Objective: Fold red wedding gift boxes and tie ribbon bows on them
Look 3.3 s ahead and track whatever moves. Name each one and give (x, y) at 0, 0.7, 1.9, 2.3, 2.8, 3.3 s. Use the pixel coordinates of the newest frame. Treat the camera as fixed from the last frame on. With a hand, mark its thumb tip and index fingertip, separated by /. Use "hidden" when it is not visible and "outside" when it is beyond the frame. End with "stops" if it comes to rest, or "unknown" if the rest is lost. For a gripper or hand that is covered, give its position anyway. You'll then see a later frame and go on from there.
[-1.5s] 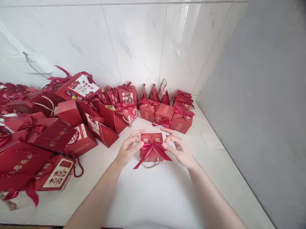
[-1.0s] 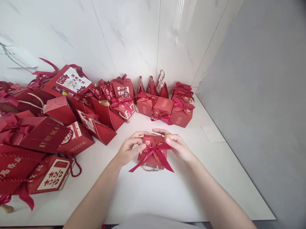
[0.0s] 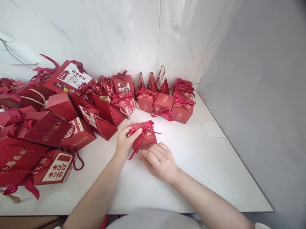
red gift box with bow and gold rope handles: (144, 136) (145, 138) (149, 149) (148, 149) (148, 149) (149, 147)
left hand: (142, 129)/(140, 128) (146, 134)/(143, 129) (146, 137)/(138, 146) (146, 137)/(142, 146) (146, 139)/(136, 148) (147, 136)/(140, 146)
right hand: (144, 154)/(140, 153) (142, 157)/(136, 159) (160, 131)/(160, 139) (157, 137)/(160, 148) (155, 139)/(162, 149) (157, 136)/(165, 147)

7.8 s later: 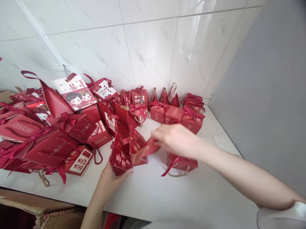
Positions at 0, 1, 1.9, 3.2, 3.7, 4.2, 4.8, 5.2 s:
red gift box with bow and gold rope handles: (182, 160) (182, 160) (183, 153) (155, 141) (148, 136) (152, 138) (152, 126) (144, 126)
red floral triangular gift box: hidden (149, 122) (141, 118) stops
red floral triangular gift box: hidden (162, 126) (159, 120) (167, 124) stops
plain red gift box with gold handle: (148, 149) (183, 123) (187, 129) stops
right hand: (158, 140)/(158, 143) (188, 119)/(187, 113) (193, 164)/(199, 134) (164, 142)/(165, 130) (163, 149)/(165, 130) (162, 150)/(167, 130) (160, 153)/(167, 137) (157, 148)/(161, 131)

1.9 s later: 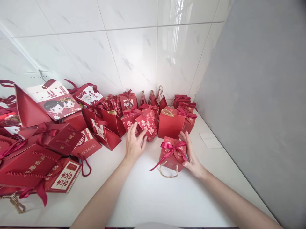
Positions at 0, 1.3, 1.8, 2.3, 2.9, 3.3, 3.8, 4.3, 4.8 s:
red gift box with bow and gold rope handles: (173, 154) (146, 145) (139, 141) (143, 142) (141, 131) (134, 131) (146, 134) (141, 138) (141, 136)
red floral triangular gift box: (148, 123) (155, 127) stops
left hand: (145, 139)/(147, 130) (133, 148)/(138, 133) (125, 138)/(136, 136) (130, 141)/(139, 136) (136, 142)/(136, 130) (120, 138)/(125, 130) (134, 139)/(143, 134) (126, 135)/(138, 132) (133, 137)/(141, 134)
right hand: (183, 163)/(186, 133) (155, 145)/(155, 133) (154, 152)/(155, 133) (153, 153)/(157, 132) (152, 156)/(157, 139) (149, 152)/(152, 134) (154, 145)/(157, 130) (149, 155)/(145, 141) (151, 152)/(152, 134)

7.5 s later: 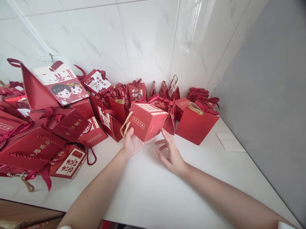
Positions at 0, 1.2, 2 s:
red gift box with bow and gold rope handles: (147, 120) (150, 139) (144, 154)
left hand: (134, 126)/(145, 122) (133, 142)/(135, 129) (133, 167)/(140, 133)
right hand: (160, 151)/(164, 133) (169, 139)/(167, 132) (169, 134)/(161, 133)

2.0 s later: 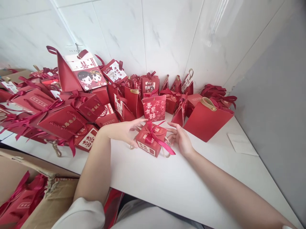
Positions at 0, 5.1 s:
right hand: (177, 124)/(169, 124) (167, 132)/(165, 137)

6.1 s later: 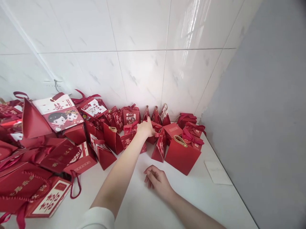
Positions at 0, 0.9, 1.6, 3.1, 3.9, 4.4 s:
small red gift box with ribbon bow: (154, 133) (148, 172) (148, 201) outside outside outside
left hand: (157, 134)/(149, 118) (152, 166)/(145, 137) (120, 207)/(120, 191) outside (140, 224)/(139, 220) (141, 225)/(141, 227)
right hand: (147, 170)/(146, 176) (153, 171)/(151, 171) (173, 190)/(170, 186) (145, 214)/(146, 228) (144, 213)/outside (141, 203)/(146, 215)

